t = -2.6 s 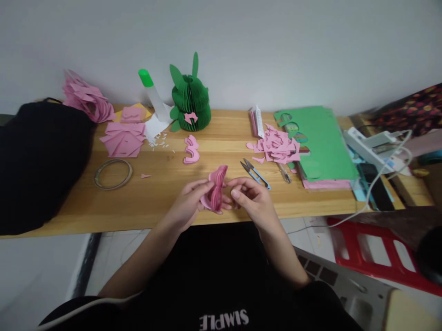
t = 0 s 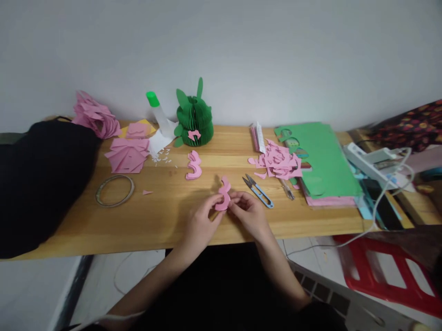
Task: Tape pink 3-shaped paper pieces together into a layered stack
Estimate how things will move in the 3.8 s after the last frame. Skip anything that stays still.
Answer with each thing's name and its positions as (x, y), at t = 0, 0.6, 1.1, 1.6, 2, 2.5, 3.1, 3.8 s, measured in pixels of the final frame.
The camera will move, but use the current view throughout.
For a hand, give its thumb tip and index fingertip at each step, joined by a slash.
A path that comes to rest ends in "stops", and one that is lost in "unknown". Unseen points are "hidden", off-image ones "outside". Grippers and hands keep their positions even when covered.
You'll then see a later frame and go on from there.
white double-sided tape roll: (115, 190) (134, 190) (151, 190) (226, 223) (231, 226) (229, 224) (226, 230) (226, 229)
blue-handled thread snips: (258, 191) (258, 191) (258, 191) (258, 191) (258, 191) (258, 191) (252, 192) (262, 205)
left hand: (223, 209)/(223, 199) (140, 186)/(144, 187) (151, 205)/(149, 203) (224, 236)/(222, 213) (224, 243)/(230, 228) (228, 237)/(227, 214) (227, 219)/(220, 202) (234, 221)/(230, 199)
right hand: (224, 201)/(227, 199) (234, 199)/(233, 199) (251, 201)/(249, 195) (220, 243)/(216, 249) (222, 242)/(220, 253) (218, 244)/(218, 253) (260, 204)/(256, 195) (274, 205)/(269, 217)

